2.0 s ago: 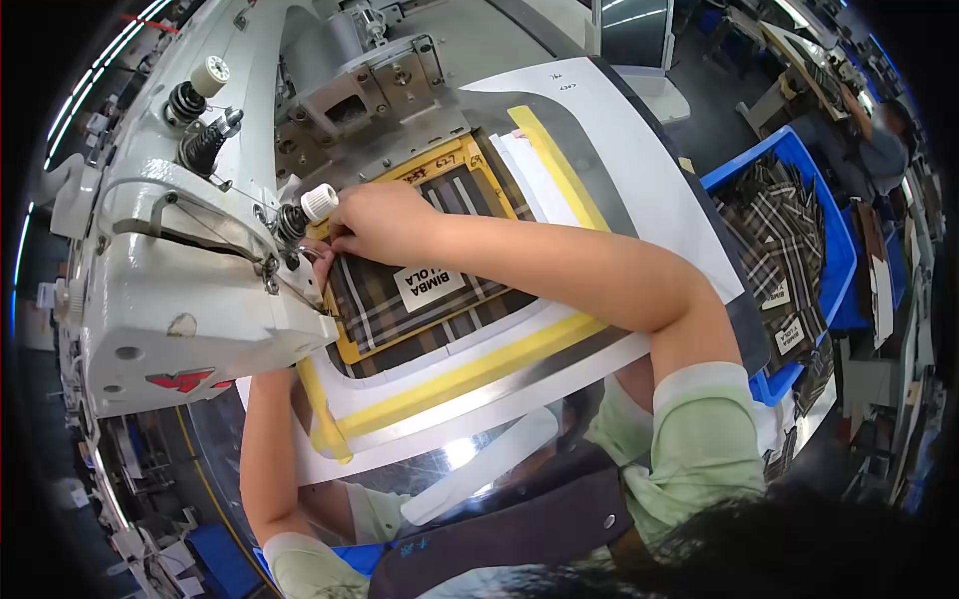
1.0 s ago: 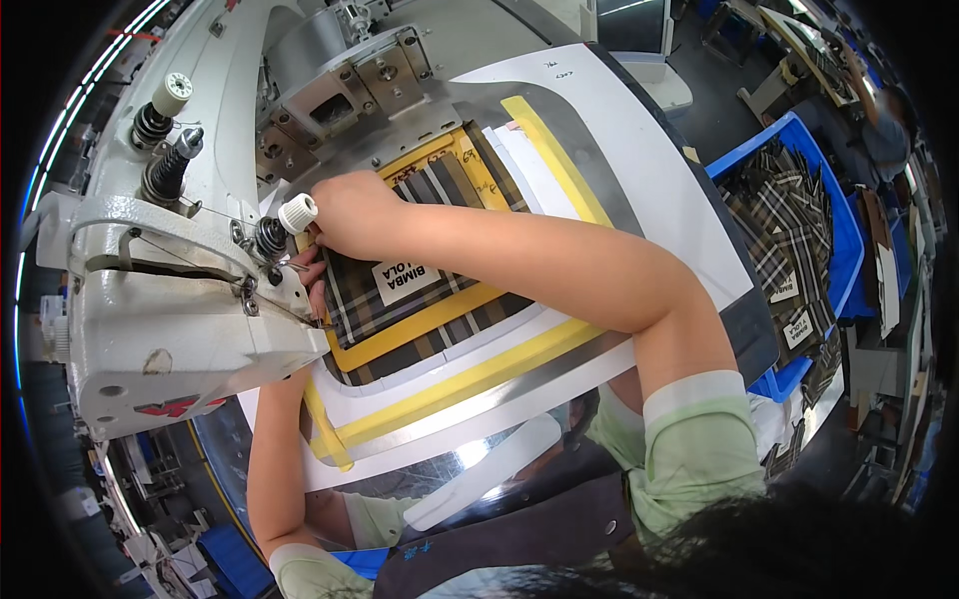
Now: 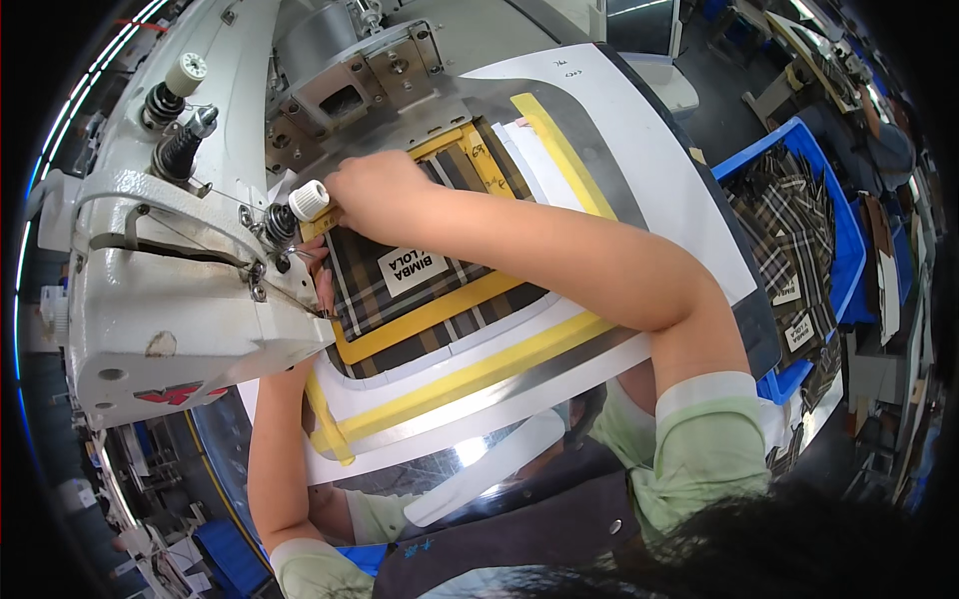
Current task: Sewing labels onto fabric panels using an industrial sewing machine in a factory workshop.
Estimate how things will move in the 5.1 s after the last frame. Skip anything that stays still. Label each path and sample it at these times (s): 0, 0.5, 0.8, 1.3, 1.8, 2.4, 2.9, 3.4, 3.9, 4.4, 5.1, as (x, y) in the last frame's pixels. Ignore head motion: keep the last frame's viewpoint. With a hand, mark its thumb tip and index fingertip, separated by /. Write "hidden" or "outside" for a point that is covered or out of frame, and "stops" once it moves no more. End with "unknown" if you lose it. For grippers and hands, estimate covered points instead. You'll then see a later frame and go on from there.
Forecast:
plaid fabric panel with label: (408, 258) (428, 237) (428, 237) (428, 233) (422, 240) (423, 235) (423, 234) (418, 231) (419, 239) (429, 281) (432, 338)
left hand: (320, 273)/(320, 253) (333, 281)/(333, 257) (333, 280)/(324, 242) (355, 288)/(344, 248) (340, 274)/(324, 234) (338, 269)/(338, 232) (322, 273)/(329, 234) (314, 261)/(324, 225) (298, 252)/(317, 220) (316, 304)/(319, 280) (306, 331)/(298, 310)
right hand: (349, 220)/(350, 202) (388, 346)/(375, 326) (391, 354)/(367, 332) (397, 349)/(372, 325) (404, 343)/(378, 323) (403, 334)/(374, 322) (404, 334)/(376, 321) (401, 323)/(389, 309) (406, 335)/(383, 319) (363, 292)/(343, 271) (374, 343)/(342, 322)

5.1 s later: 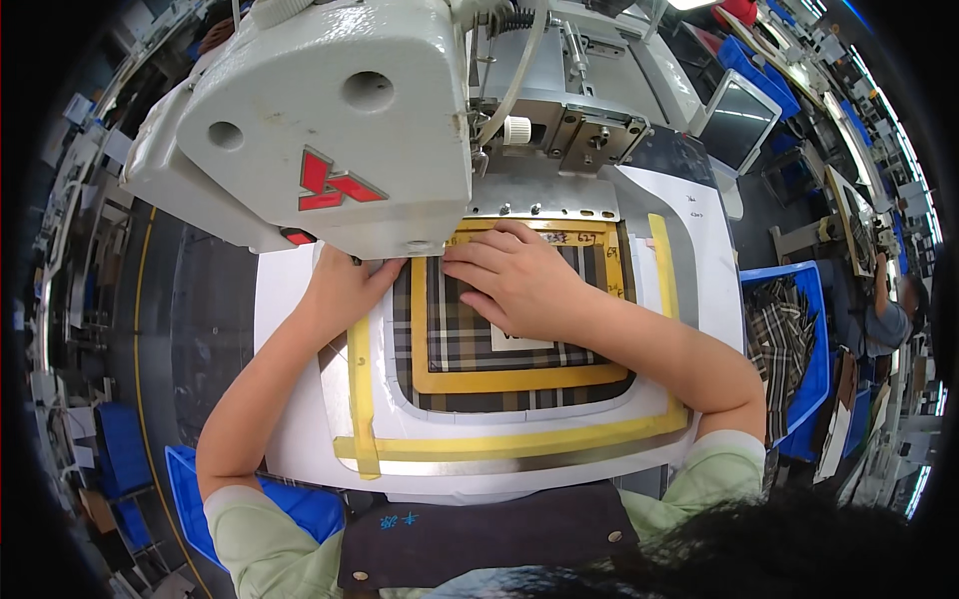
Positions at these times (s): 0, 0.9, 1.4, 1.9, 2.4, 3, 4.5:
left hand: (395, 260)/(394, 238) (450, 340)/(455, 280) (515, 334)/(526, 294) (521, 328)/(514, 311) (528, 299)/(539, 266) (557, 313)/(577, 273) (475, 351)/(476, 290)
right hand: (467, 297)/(447, 267) (558, 320)/(572, 270) (595, 273)/(591, 245) (595, 259)/(590, 245) (597, 254)/(605, 254) (613, 272)/(619, 259) (607, 284)/(606, 271)

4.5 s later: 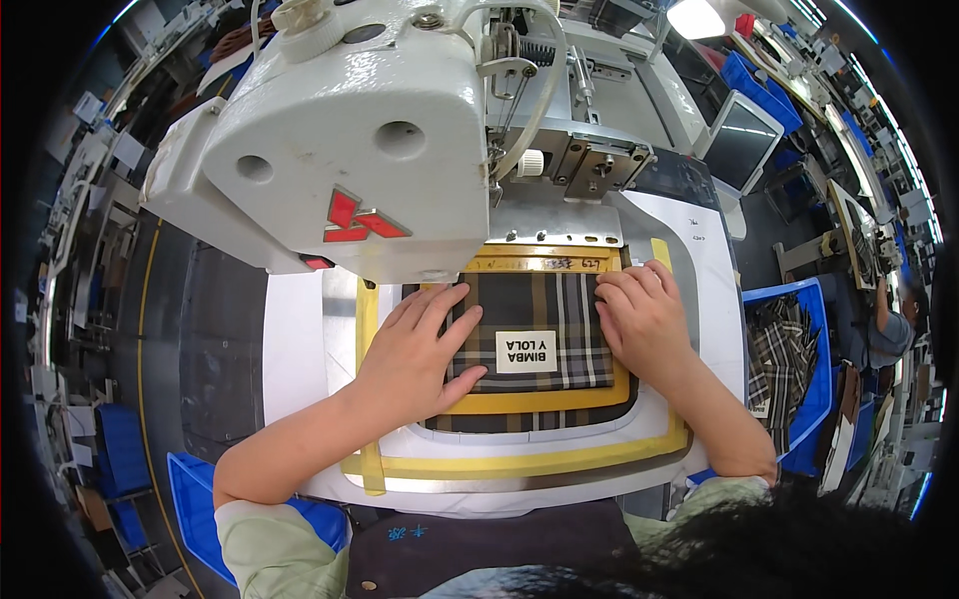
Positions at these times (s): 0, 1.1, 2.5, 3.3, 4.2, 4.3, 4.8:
plaid fabric panel with label: (517, 329) (503, 330) (460, 342) (454, 339) (436, 312) (435, 311) (422, 291)
left hand: (475, 370)/(477, 310) (450, 368)/(454, 311) (516, 363)/(513, 316) (504, 379)/(512, 329) (483, 384)/(493, 348) (483, 381)/(492, 345) (472, 337)/(476, 299)
right hand: (606, 304)/(604, 292) (583, 316)/(583, 296) (544, 333)/(535, 308) (545, 400)/(525, 379) (534, 369)/(513, 347) (534, 366)/(512, 344) (533, 310)/(529, 302)

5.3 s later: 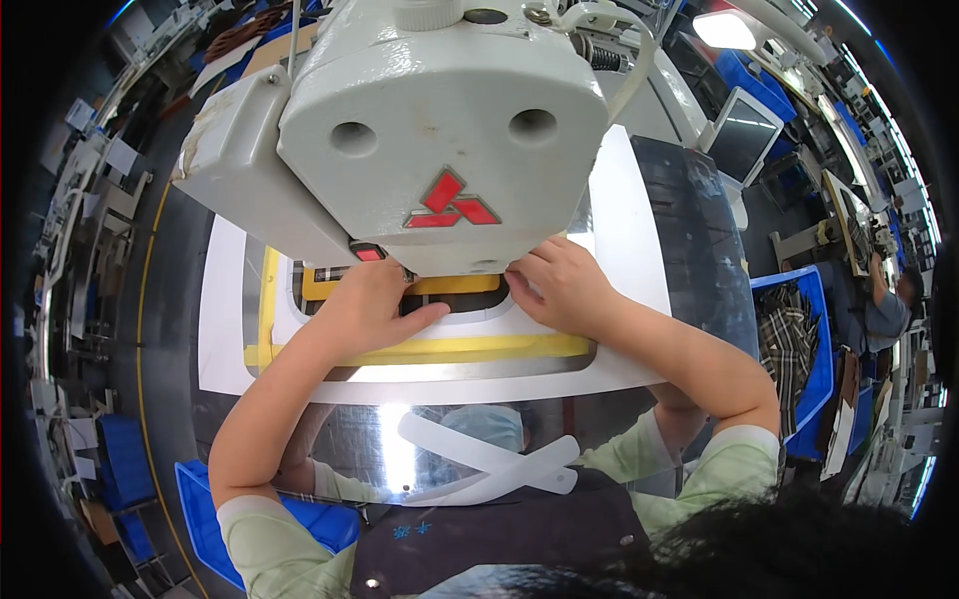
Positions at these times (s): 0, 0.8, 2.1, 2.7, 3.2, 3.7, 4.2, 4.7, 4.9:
plaid fabric panel with label: (382, 274) (392, 260) (668, 261) (134, 388) (283, 555) hidden hidden hidden hidden
white translucent strip: (494, 479) (494, 479) (494, 479) (535, 432) (521, 458) (472, 423) (483, 311) (492, 275) (505, 273)
left hand: (440, 310)/(404, 293) (494, 442)/(515, 426) (607, 381)/(618, 305) (127, 468)/(107, 452) (299, 562)/(277, 551) (482, 436)/(494, 378) (462, 319)/(447, 302) (492, 349)/(485, 296) (489, 349)/(483, 295)
right hand: (514, 279)/(512, 272) (516, 290)/(510, 249) (719, 235)/(723, 218) (555, 430)/(548, 424) (567, 420)/(550, 420) (539, 447)/(513, 457) (504, 299)/(511, 292) (507, 271)/(527, 264) (537, 274)/(560, 267)

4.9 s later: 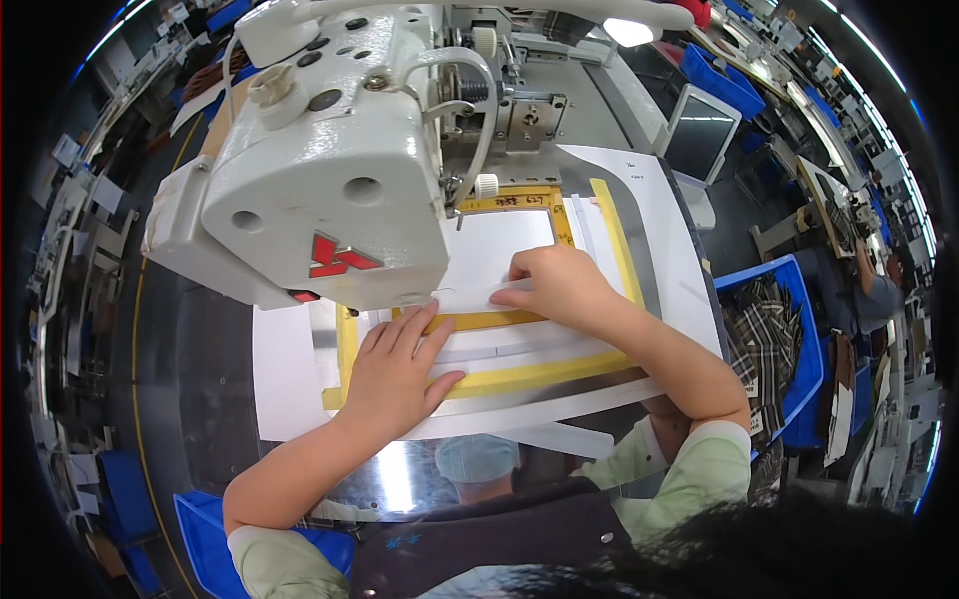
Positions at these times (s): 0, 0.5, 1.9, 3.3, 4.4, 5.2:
plain plaid fabric panel: hidden hidden (291, 494) (315, 398) (349, 334) (472, 308)
white translucent strip: (462, 301) (482, 297) hidden hidden hidden hidden
left hand: (455, 374)/(444, 324) (443, 374)/(441, 321) (234, 486)/(230, 485) (330, 362)/(327, 358) (363, 236)/(359, 220) (358, 234)/(357, 209)
right hand: (495, 298)/(519, 287) (525, 295)/(554, 288) (502, 442)/(490, 433) (477, 460)/(463, 455) (434, 375)/(390, 362) (597, 340)/(572, 328)

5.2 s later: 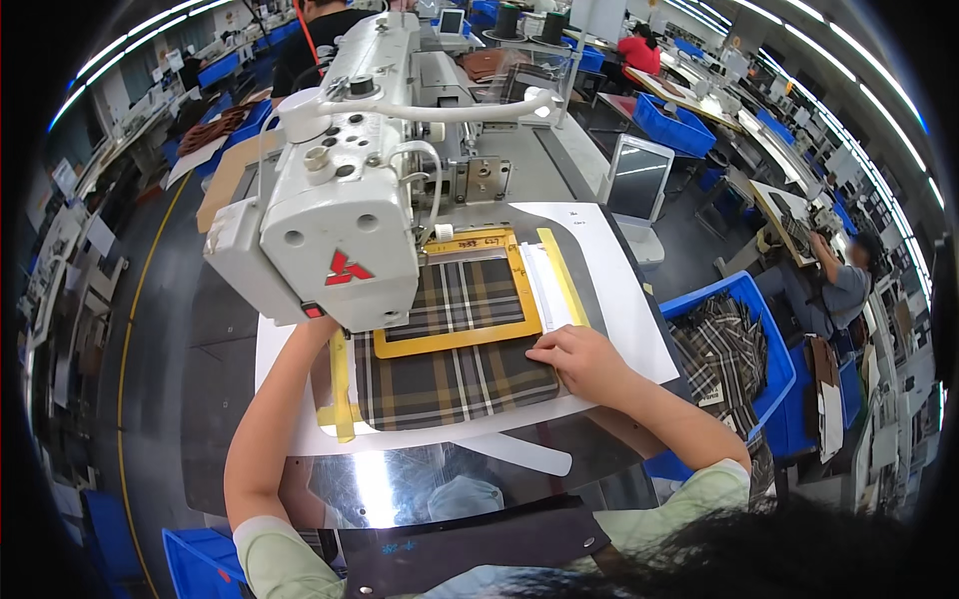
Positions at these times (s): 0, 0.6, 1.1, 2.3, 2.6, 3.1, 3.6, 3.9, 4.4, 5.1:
plain plaid fabric panel: (450, 344) (452, 312) (453, 310) (443, 304) stops
plaid fabric piece with label: hidden hidden hidden hidden hidden (723, 367) (708, 302) (531, 279) (439, 297) (452, 299)
white translucent strip: (506, 451) (506, 451) (506, 451) (506, 451) (517, 451) (499, 456) (484, 458) (474, 461) stops
left hand: (351, 282)/(350, 261) (347, 272)/(346, 257) (381, 409)/(379, 387) (392, 416)/(389, 386) (463, 472)/(489, 437) (450, 474)/(474, 447) (446, 458)/(462, 435) (411, 437)/(419, 421) (356, 309)/(363, 294) (378, 323)/(383, 300)
right hand: (557, 358)/(533, 348) (519, 236)/(521, 236) (532, 368)/(530, 354) (519, 375)/(518, 363) (531, 385)/(528, 373) (722, 369)/(732, 366) (719, 282)/(715, 270) (591, 244)/(576, 242) (478, 271)/(478, 244) (411, 370)/(393, 350)

